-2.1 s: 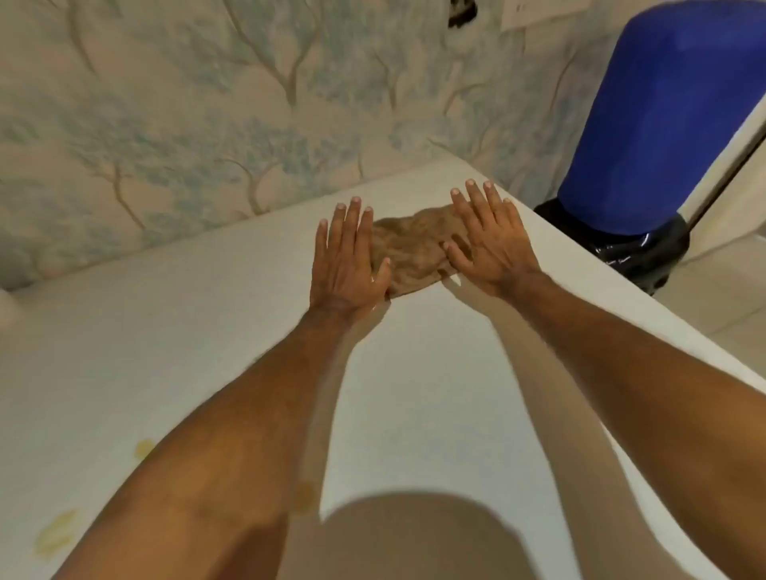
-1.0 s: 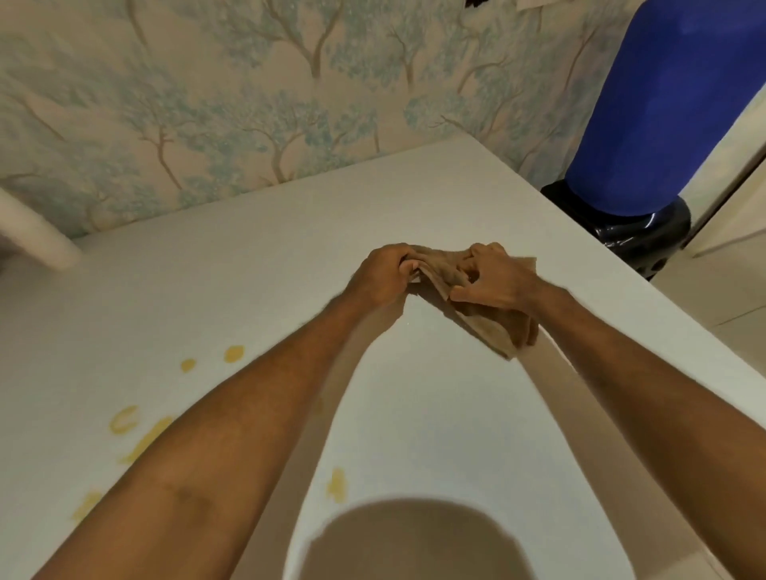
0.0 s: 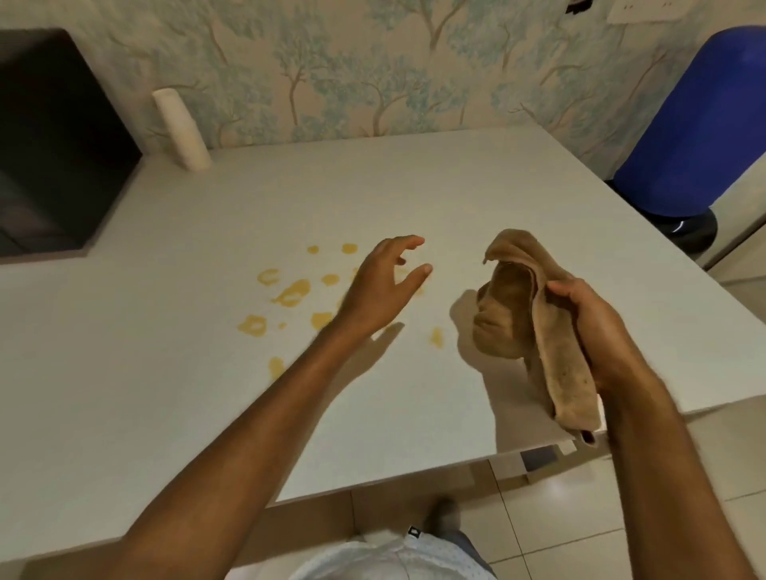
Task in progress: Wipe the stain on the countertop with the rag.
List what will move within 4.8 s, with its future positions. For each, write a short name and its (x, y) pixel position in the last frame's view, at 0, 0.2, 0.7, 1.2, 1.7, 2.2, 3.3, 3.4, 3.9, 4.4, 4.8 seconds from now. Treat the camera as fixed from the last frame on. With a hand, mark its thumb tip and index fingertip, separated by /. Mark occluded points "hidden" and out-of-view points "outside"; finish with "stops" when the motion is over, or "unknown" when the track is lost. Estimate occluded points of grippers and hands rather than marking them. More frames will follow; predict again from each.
brown rag: (535, 323) (487, 347) (453, 361) (437, 293) (428, 273) (418, 392) (389, 321) (391, 303) (385, 233) (298, 277) (286, 321)
left hand: (419, 269)/(414, 246) (330, 313)/(327, 289) (252, 375)/(224, 350) (252, 373)/(230, 354) (253, 376)/(228, 354) (252, 377)/(227, 354) (249, 375)/(224, 354) (248, 375)/(223, 354) (248, 376)/(224, 356) (252, 374)/(228, 352) (246, 374)/(218, 360)
right hand: (545, 281)/(521, 276) (467, 319)/(447, 316) (397, 345)/(415, 310) (392, 276)/(404, 253) (393, 269)/(388, 248) (363, 384)/(378, 344) (352, 318)/(346, 291) (354, 295)/(349, 270) (348, 227)/(349, 211) (251, 282)/(244, 264) (248, 338)/(235, 313)

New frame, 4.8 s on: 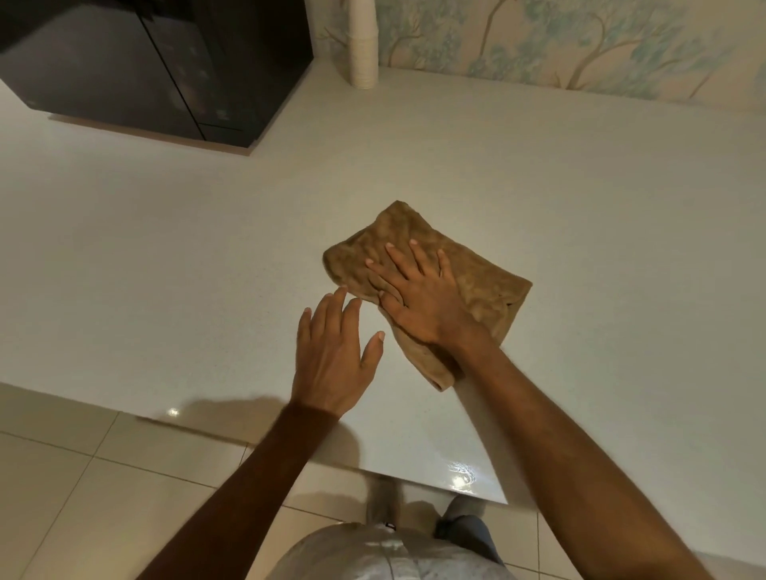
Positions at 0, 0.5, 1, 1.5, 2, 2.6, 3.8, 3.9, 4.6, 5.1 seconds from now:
brown rag: (427, 289) (415, 365) (413, 221) (409, 174) (411, 296) (555, 396) (679, 307) (674, 280) (531, 196) (537, 305)
left hand: (379, 332)/(351, 305) (324, 261)/(305, 243) (326, 263)/(302, 246) (326, 265)/(303, 245) (321, 257)/(306, 246) (347, 268)/(327, 246) (501, 253)/(479, 228) (502, 254)/(480, 228) (501, 249)/(480, 228) (488, 231)/(477, 211)
right hand: (386, 294)/(377, 263) (361, 374)/(349, 333) (371, 210)/(368, 187) (370, 163)/(371, 146) (359, 300)/(356, 267) (527, 383)/(519, 339) (634, 270)/(641, 245) (632, 248)/(641, 226) (489, 186)/(487, 167) (481, 298)/(472, 264)

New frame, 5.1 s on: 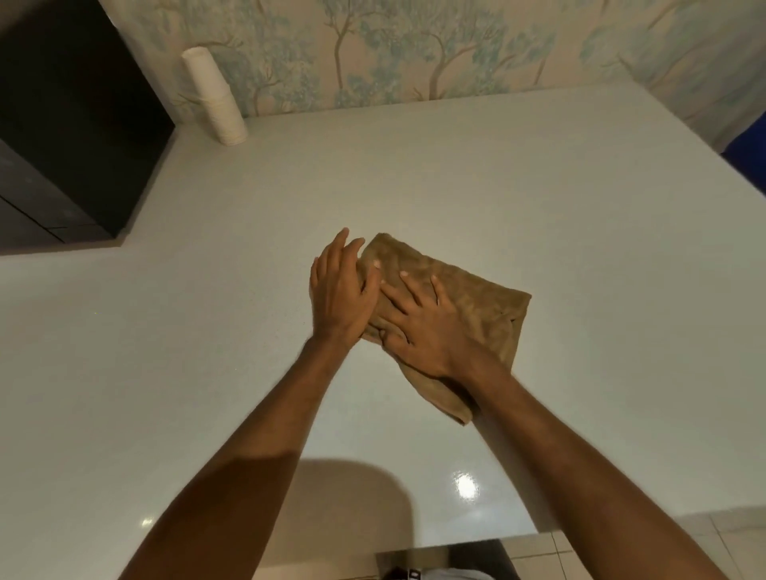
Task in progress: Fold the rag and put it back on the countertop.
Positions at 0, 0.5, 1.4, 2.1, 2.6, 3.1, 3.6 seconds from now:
brown rag: (440, 321) (448, 417) (458, 422) (543, 329) (629, 182) (622, 145) (605, 159)
left hand: (373, 263)/(361, 244) (377, 296)/(360, 273) (406, 350)/(390, 350) (493, 254)/(480, 258) (576, 137)/(556, 152) (589, 110)/(568, 115) (589, 153)/(567, 141)
right hand: (385, 331)/(371, 296) (402, 443)/(377, 401) (509, 411)/(535, 384) (622, 303)/(626, 280) (698, 155)/(700, 135) (691, 106)/(677, 98) (648, 147)/(646, 144)

